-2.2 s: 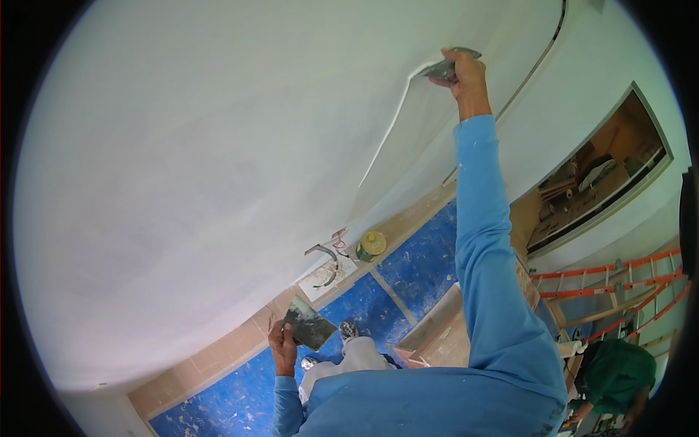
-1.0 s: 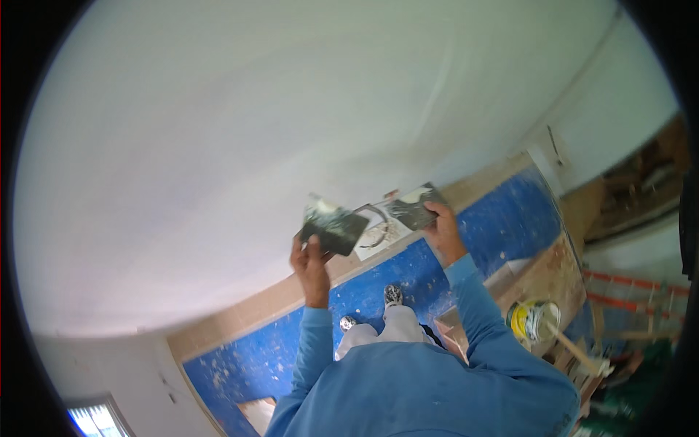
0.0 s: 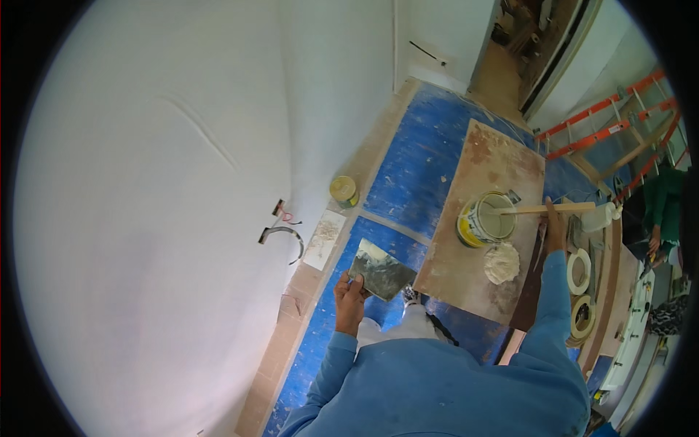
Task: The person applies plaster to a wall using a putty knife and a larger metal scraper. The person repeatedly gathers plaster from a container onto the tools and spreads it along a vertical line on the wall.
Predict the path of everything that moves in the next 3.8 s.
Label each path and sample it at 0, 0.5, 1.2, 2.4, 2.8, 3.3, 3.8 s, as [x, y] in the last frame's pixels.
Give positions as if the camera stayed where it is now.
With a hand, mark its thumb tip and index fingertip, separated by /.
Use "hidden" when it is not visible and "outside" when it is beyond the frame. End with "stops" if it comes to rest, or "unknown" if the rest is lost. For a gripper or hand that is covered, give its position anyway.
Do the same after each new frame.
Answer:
metal scraper blade: [380, 271] [438, 259] [480, 235] [490, 243] [493, 247] [482, 232] [512, 193]
long wooden stirring stick: [544, 209] [546, 217] [588, 225] [562, 263] [565, 233] [545, 204] [553, 219]
left hand: [359, 276]/[362, 266] [420, 260]/[423, 251] [467, 232]/[470, 225] [475, 238]/[478, 231] [478, 238]/[481, 233] [469, 226]/[473, 221] [489, 198]/[505, 194]
right hand: [545, 206]/[544, 208] [542, 207]/[540, 216] [619, 217]/[611, 224] [554, 273]/[559, 263] [541, 233]/[548, 228] [523, 212]/[528, 204] [505, 305]/[496, 313]

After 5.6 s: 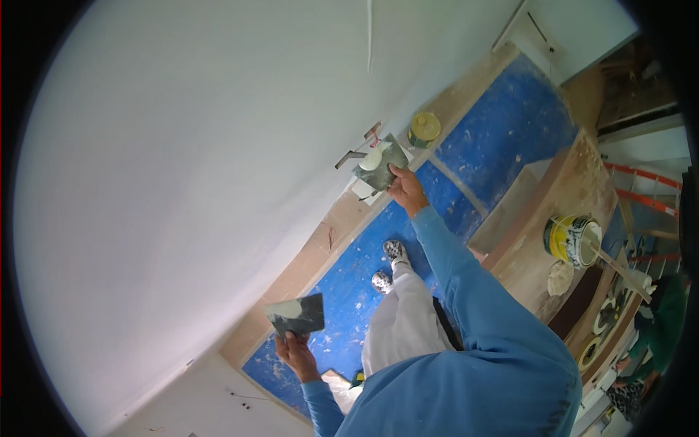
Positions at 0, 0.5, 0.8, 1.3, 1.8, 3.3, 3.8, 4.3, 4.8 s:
metal scraper blade: [296, 315] [330, 325] [328, 325] [323, 324] [315, 316] [312, 297] [295, 279] [281, 280] [279, 298]
metal scraper blade: [380, 163] [369, 150] [368, 152] [373, 143] [386, 103] hidden [217, 110] [283, 290] [313, 239]
left hand: [288, 333]/[287, 326] [316, 338]/[314, 333] [314, 338]/[314, 334] [310, 339]/[313, 336] [298, 331]/[304, 326] [290, 311]/[298, 302] [272, 294]/[275, 277] [264, 290]/[262, 272] [265, 301]/[276, 291]
right hand: [390, 165]/[388, 156] [376, 150]/[377, 143] [375, 150]/[378, 142] [377, 135]/[378, 127] [388, 95]/[392, 86] unknown

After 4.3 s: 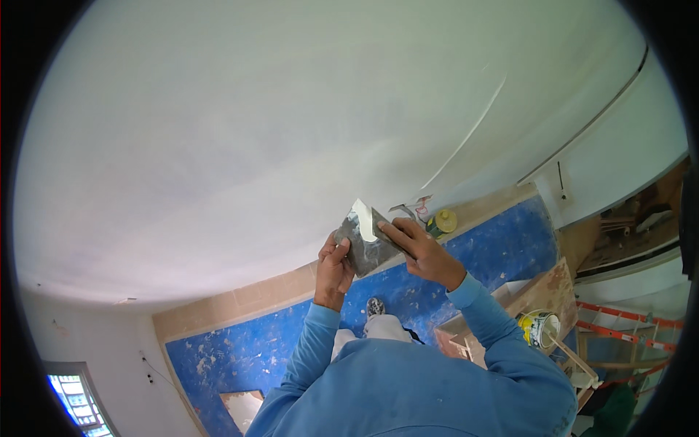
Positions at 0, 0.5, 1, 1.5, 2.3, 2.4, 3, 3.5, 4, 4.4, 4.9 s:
metal scraper blade: [364, 238] [338, 257] [355, 213] [401, 220] [347, 314] [348, 314] [353, 311] [358, 303] [357, 287] [353, 283] [351, 279]
metal scraper blade: [391, 232] [392, 228] [418, 240] [419, 229] [423, 214] [423, 211] [424, 203] [455, 177] [503, 131] [533, 86] [502, 62]
left hand: [346, 239]/[349, 226] [328, 253]/[339, 251] [341, 219]/[338, 210] [377, 238]/[395, 222] [334, 310]/[334, 308] [335, 311]/[335, 309] [340, 309]/[339, 308] [344, 302]/[343, 302] [341, 286]/[339, 288] [335, 282]/[333, 285] [332, 277]/[333, 282]
right hand: [406, 252]/[382, 225] [397, 227]/[390, 214] [426, 239]/[420, 231] [424, 233]/[421, 218] [427, 215]/[427, 213] [426, 212]/[427, 210] [424, 201]/[425, 198] [454, 171]/[456, 171] [504, 122]/[504, 124] [537, 71]/[532, 74] [511, 49]/[508, 56]

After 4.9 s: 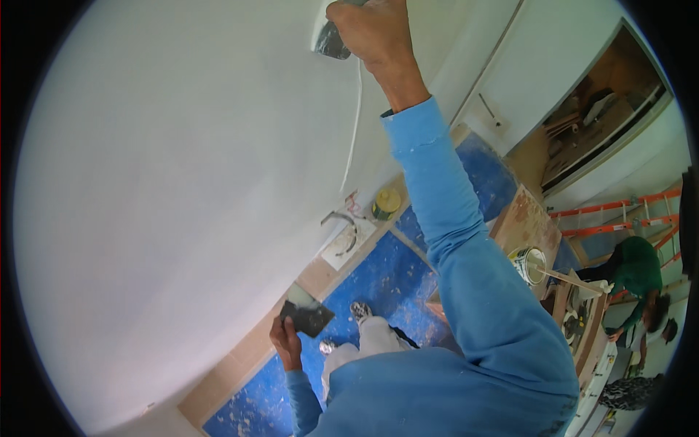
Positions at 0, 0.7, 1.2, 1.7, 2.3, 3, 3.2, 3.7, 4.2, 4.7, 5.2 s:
metal scraper blade: [306, 311] [306, 247] [315, 243] [315, 326] [323, 350] [324, 351] [322, 349] [313, 347] [308, 337] [299, 309] [296, 281]
metal scraper blade: [336, 31] [338, 229] [340, 234] [346, 229] [340, 215] [349, 191] [354, 174] [373, 121] [384, 35] [304, 63] [322, 273]
left hand: [287, 318]/[291, 321] [289, 258]/[287, 244] [302, 265]/[303, 248] [304, 334]/[304, 326] [311, 355]/[309, 352] [313, 358]/[311, 353] [311, 356]/[309, 353] [301, 353]/[301, 353] [296, 344]/[297, 341] [278, 317]/[283, 313] [285, 290]/[286, 276]
right hand: [342, 10]/[342, 20] [350, 246]/[319, 226] [348, 233]/[339, 221] [350, 228]/[348, 222] [341, 212]/[341, 208] [347, 185]/[348, 183] [350, 167]/[353, 165] [365, 111]/[370, 110] [374, 20]/[379, 22] [295, 81]/[300, 80] [343, 288]/[310, 265]

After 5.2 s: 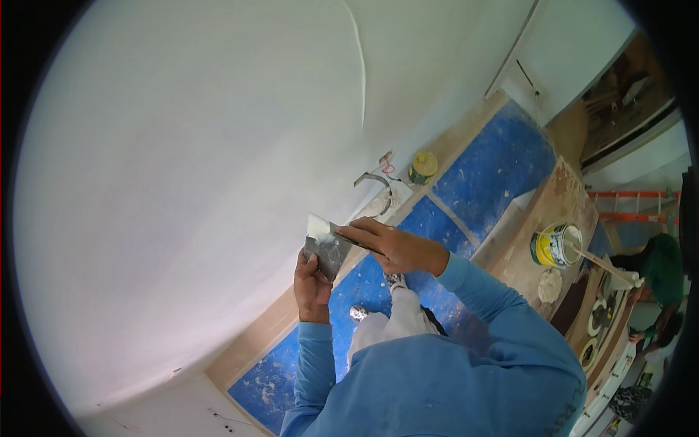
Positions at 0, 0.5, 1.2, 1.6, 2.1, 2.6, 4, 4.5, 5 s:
metal scraper blade: [325, 247] [335, 249] [337, 279] [333, 224] [345, 276] [356, 317] [343, 313] [340, 311] [322, 307]
metal scraper blade: [352, 239] [387, 189] [374, 177] [388, 220] [375, 218] [370, 189] [384, 115] [389, 43] outside
left hand: [314, 257]/[316, 242] [317, 247]/[317, 235] [321, 281]/[319, 271] [319, 237]/[314, 225] [325, 269]/[334, 253] [344, 321]/[346, 313] [331, 320]/[331, 316] [324, 315]/[326, 314] [304, 311]/[309, 308]
right hand: [374, 255]/[339, 231] [387, 189]/[386, 198] [377, 180]/[375, 178] [397, 214]/[393, 209] [382, 216]/[377, 205] [373, 185]/[374, 181] [382, 107]/[387, 104] [381, 25]/[385, 27] outside

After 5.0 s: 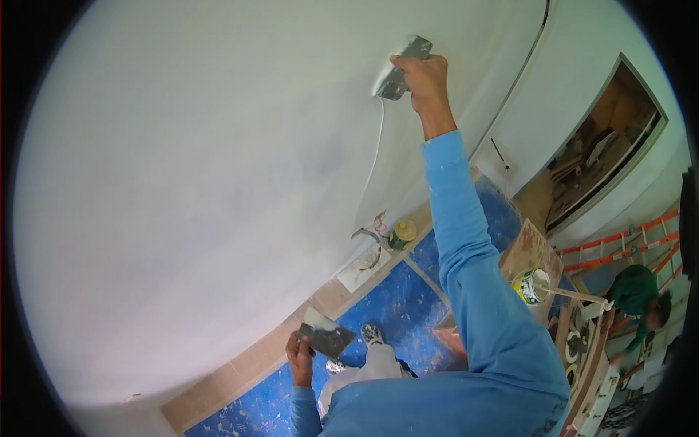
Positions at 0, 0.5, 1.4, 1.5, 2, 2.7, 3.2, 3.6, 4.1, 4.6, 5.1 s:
metal scraper blade: [324, 334] [311, 279] [339, 261] [319, 290] [321, 354] [324, 354] [325, 340] [320, 334] [307, 326] [308, 294] [313, 291]
metal scraper blade: [400, 69] [331, 256] [362, 260] [359, 253] [352, 248] [355, 236] [375, 198] [397, 151] [409, 84] [339, 147] [339, 278]
left hand: [307, 338]/[310, 336] [296, 290]/[303, 279] [322, 285]/[336, 267] [305, 302]/[313, 288] [308, 356]/[308, 351] [312, 358]/[312, 353] [313, 343]/[313, 341] [307, 337]/[307, 334] [291, 330]/[294, 329] [287, 298]/[292, 289] [295, 291]/[295, 279]
right hand: [393, 61]/[396, 63] [348, 269]/[323, 248] [368, 260]/[362, 249] [365, 255]/[361, 246] [354, 246]/[354, 245] [352, 234]/[353, 230] [372, 193]/[375, 192] [398, 139]/[398, 140] [411, 65]/[411, 75] [348, 169]/[337, 160] [350, 283]/[328, 268]

